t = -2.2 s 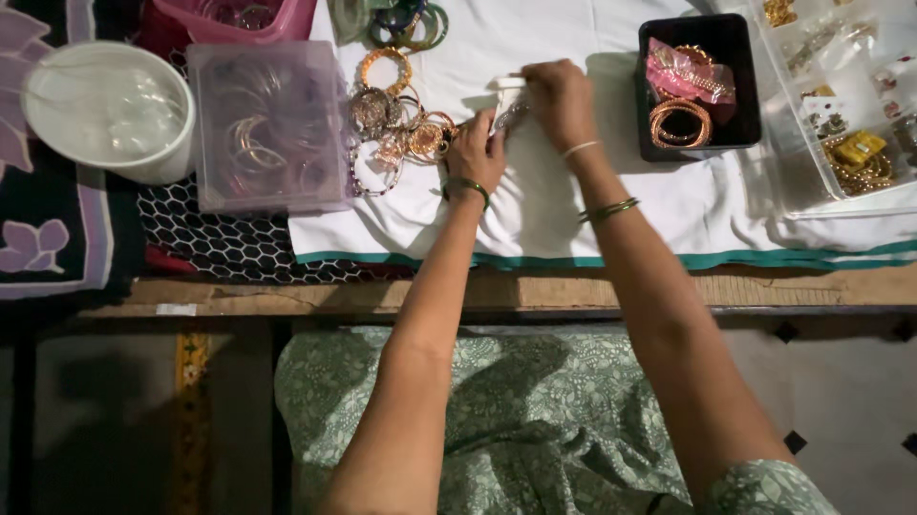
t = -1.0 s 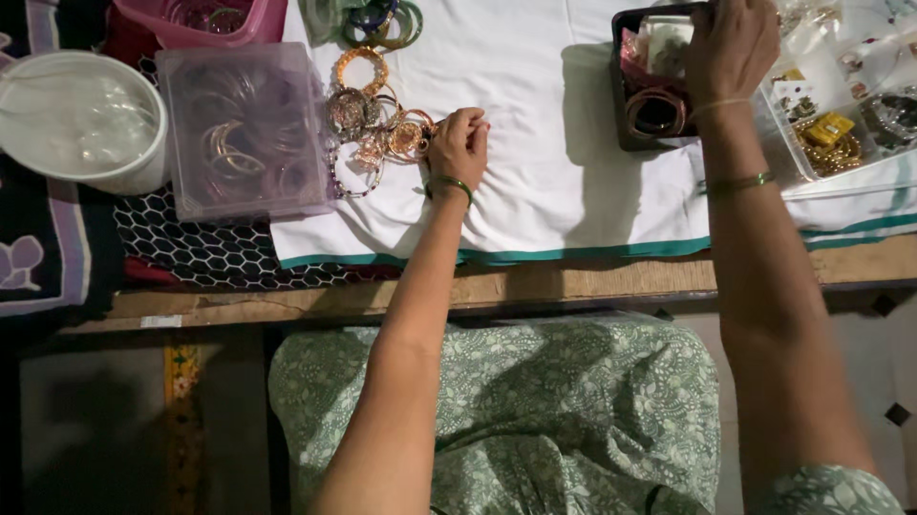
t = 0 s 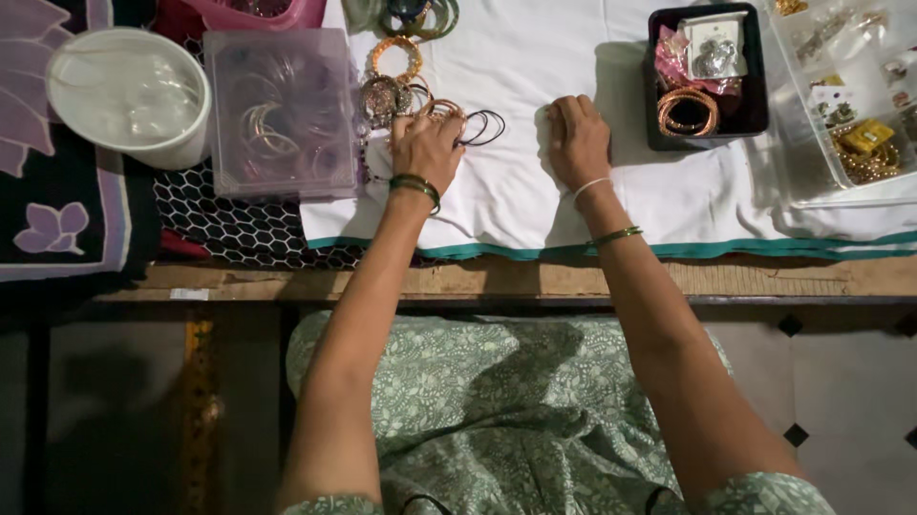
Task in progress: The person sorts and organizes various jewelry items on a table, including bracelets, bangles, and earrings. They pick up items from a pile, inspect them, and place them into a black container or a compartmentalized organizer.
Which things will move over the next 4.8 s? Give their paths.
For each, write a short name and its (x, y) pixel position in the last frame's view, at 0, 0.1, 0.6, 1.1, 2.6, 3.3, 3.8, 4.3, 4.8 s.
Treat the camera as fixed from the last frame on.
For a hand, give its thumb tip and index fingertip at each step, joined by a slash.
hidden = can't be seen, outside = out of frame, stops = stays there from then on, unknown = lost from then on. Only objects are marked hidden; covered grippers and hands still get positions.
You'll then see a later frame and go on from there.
small dark brush with pale tip: hidden hidden hidden (582, 94) (634, 54) (600, 87) (734, 49) (633, 75) (542, 99)
wide copper bangle: (443, 116) (444, 118) (486, 61) (525, 97) (571, 63) (579, 50) (652, 72) (714, 91) (701, 100)
black cord bracelet: (480, 127) (480, 127) (480, 127) hidden hidden hidden hidden (489, 147) (519, 134)
left hand: (465, 151)/(458, 128) (467, 150)/(461, 118) (482, 59)/(484, 33) (524, 122)/(517, 75) (547, 81)/(554, 87) (572, 87)/(576, 80) (540, 143)/(544, 114) (487, 163)/(474, 140) (491, 140)/(504, 133)
right hand: (554, 111)/(554, 112) (555, 111)/(555, 111) (561, 110)/(561, 113) (566, 104)/(572, 87) (640, 41)/(624, 35) (600, 90)/(590, 83) (723, 69)/(731, 65) (713, 93)/(729, 95) (548, 115)/(542, 99)

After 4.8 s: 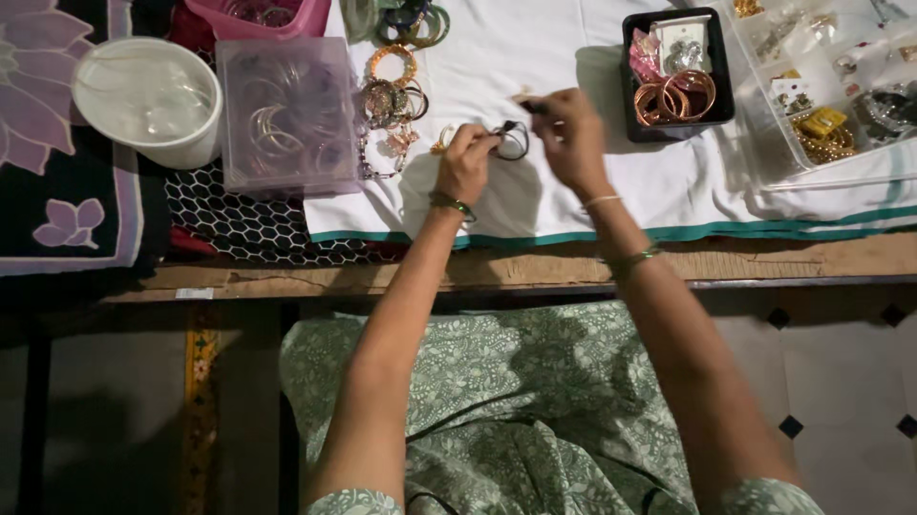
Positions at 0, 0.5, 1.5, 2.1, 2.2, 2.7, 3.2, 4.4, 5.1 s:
small dark brush with pale tip: (532, 104) (515, 127) (718, 32) (711, 53) (675, 72) (551, 137) hidden (710, 13) (535, 124)
black cord bracelet: (510, 139) (501, 142) hidden hidden hidden (685, 75) (685, 75) hidden hidden
oval gold ornament on white tag: (443, 140) (443, 140) (443, 140) (443, 140) (443, 140) (449, 132) (492, 109) hidden hidden
left hand: (482, 146)/(494, 139) (491, 147)/(493, 143) (495, 140)/(489, 141) (499, 141)/(491, 142) (501, 143)/(494, 141) (460, 132)/(454, 121) (488, 113)/(498, 107) (480, 153)/(465, 159) (466, 154)/(457, 143)
right hand: (537, 120)/(531, 105) (514, 149)/(503, 135) (705, 43)/(707, 44) (688, 59)/(690, 55) (606, 95)/(601, 95) (554, 150)/(547, 135) (517, 136)/(503, 129) (704, 30)/(716, 30) (542, 135)/(539, 119)

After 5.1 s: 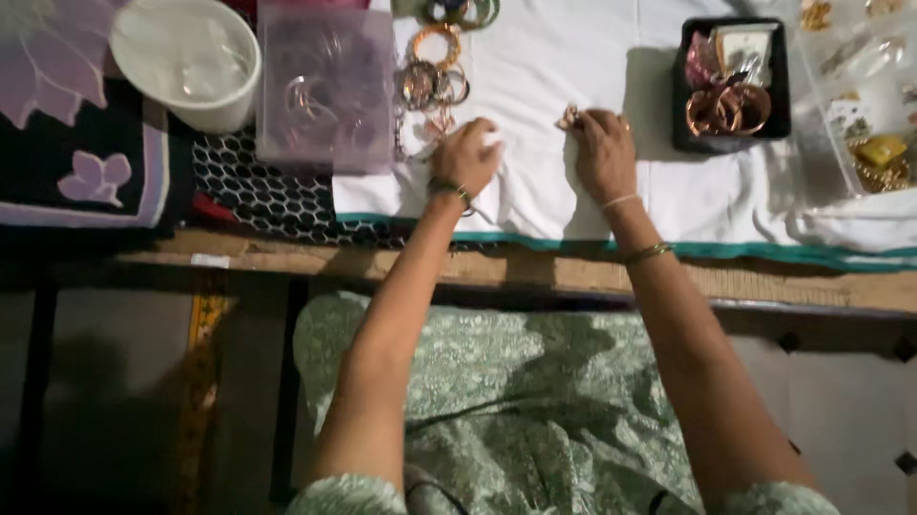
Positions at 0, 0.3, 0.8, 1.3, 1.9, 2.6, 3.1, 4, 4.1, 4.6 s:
small dark brush with pale tip: (573, 119) (577, 118) (581, 117) (581, 118) (580, 119) (594, 85) (652, 76) (800, 51) (751, 73) hidden
pink butterfly charm bracelet: (437, 126) (480, 117) (547, 103) (521, 106) (536, 63) (582, 97) (611, 80) (791, 66) (730, 97) (708, 113)
black and white beaded strand: (413, 142) (453, 138) (526, 131) (519, 130) (507, 128) stops
left hand: (499, 144)/(491, 131) (451, 123)/(450, 116) (529, 107)/(544, 89) (512, 115)/(513, 87) (528, 47)/(541, 32) (576, 90)/(587, 86) (595, 75)/(607, 55) (601, 101)/(606, 81) (583, 107)/(587, 92) (501, 166)/(488, 124)
right hand: (580, 131)/(578, 114) (587, 130)/(586, 116) (591, 128)/(591, 119) (593, 129)/(592, 118) (593, 130)/(592, 121) (612, 96)/(609, 83) (664, 80)/(660, 67) (791, 59)/(797, 48) (752, 82)/(756, 70) (714, 82)/(732, 78)

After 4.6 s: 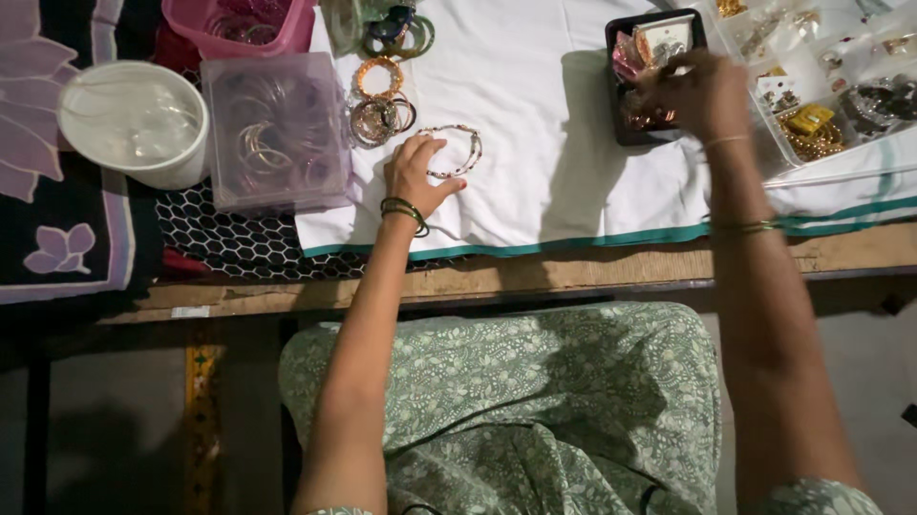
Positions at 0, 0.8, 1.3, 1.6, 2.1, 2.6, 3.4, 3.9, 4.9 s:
small dark brush with pale tip: hidden hidden (525, 111) (521, 75) (540, 89) (584, 76) (560, 101) (539, 140) hidden
black and white beaded strand: (451, 150) (439, 129) (470, 72) (490, 107) (517, 133) (538, 122) (495, 144) (496, 145) (734, 60)
left hand: (460, 183)/(442, 146) (455, 155)/(451, 152) (455, 59)/(467, 69) (505, 77)/(515, 91) (526, 89)/(526, 117) (526, 86)/(543, 77) (472, 133)/(474, 122) (466, 128)/(470, 125) outside
right hand: (647, 78)/(665, 72) (596, 73)/(597, 62) (534, 129)/(532, 136) (531, 94)/(512, 68) (553, 95)/(551, 91) (584, 81)/(577, 62) (576, 102)/(566, 95) (559, 149)/(553, 143) (554, 183)/(562, 161)

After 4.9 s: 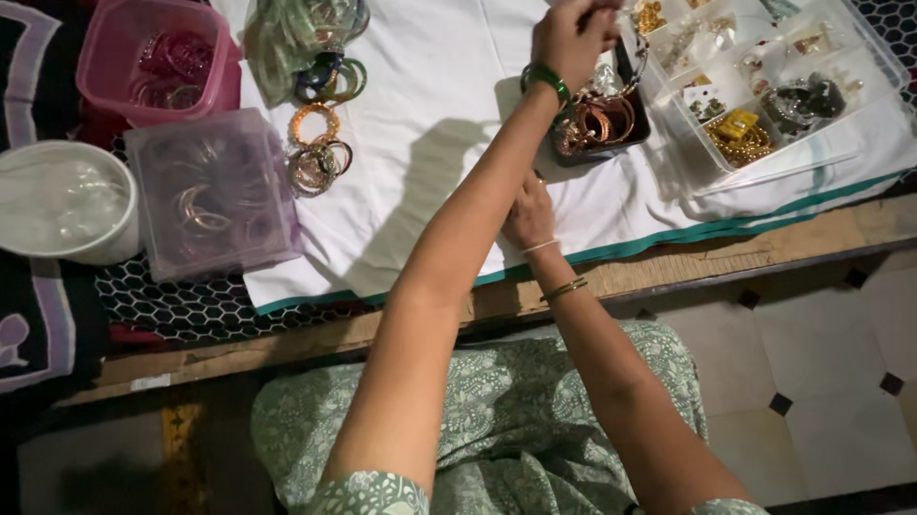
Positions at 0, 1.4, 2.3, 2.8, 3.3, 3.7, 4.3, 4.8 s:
small dark brush with pale tip: hidden (491, 164) (484, 152) (409, 105) (415, 151) (402, 131) (439, 124) (408, 148)
silver studded bangle: (309, 169) (296, 117) (419, 134) (420, 135) (416, 136) (406, 135) (420, 133) (408, 130)
left hand: (607, 6)/outside (312, 145)/(306, 118) (422, 158)/(423, 153) (422, 160)/(427, 158) (414, 154)/(417, 147) (413, 160)/(417, 149) (419, 156)/(422, 153) (415, 164)/(416, 150)
right hand: (497, 195)/(501, 173) (503, 183)/(496, 165) (484, 159)/(483, 153) (425, 115)/(418, 112) (432, 157)/(427, 152) (413, 145)/(407, 130) (439, 140)/(444, 138) (409, 158)/(412, 144)

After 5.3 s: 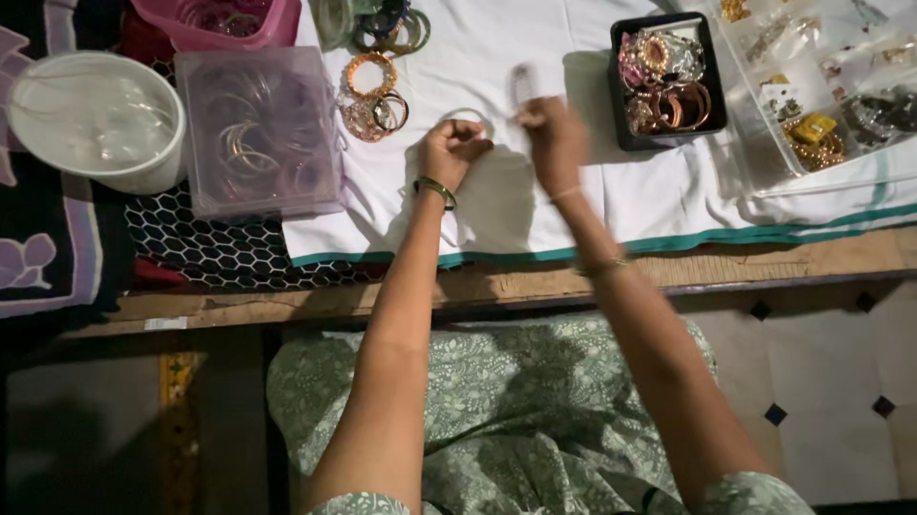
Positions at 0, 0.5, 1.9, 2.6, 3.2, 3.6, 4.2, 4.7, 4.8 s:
small dark brush with pale tip: (527, 116) hidden (541, 141) (512, 95) (498, 149) (510, 145) (529, 138) (454, 110) (443, 128)
silver studded bangle: (521, 90) (684, 107) (690, 116) stops
rose gold filigree bracelet: (362, 119) (362, 119) (475, 119) (484, 135) (487, 141) hidden hidden hidden hidden
thin rose gold bangle: (372, 116) (372, 116) (372, 116) (372, 116) (372, 116) (372, 116) (452, 140) (458, 149) hidden
left hand: (484, 145)/(477, 132) (485, 140)/(480, 131) (472, 135)/(469, 114) (477, 142)/(481, 132) (483, 149)/(487, 142) (429, 150)/(419, 131) (440, 132)/(440, 132) (450, 149)/(450, 148) (437, 146)/(447, 146)
right hand: (526, 121)/(528, 111) (675, 119)/(671, 100) (547, 141)/(547, 136) (514, 108)/(513, 104) (494, 166)/(497, 154) (682, 89)/(674, 88) (537, 149)/(533, 146) (466, 137)/(457, 122) (457, 151)/(438, 136)

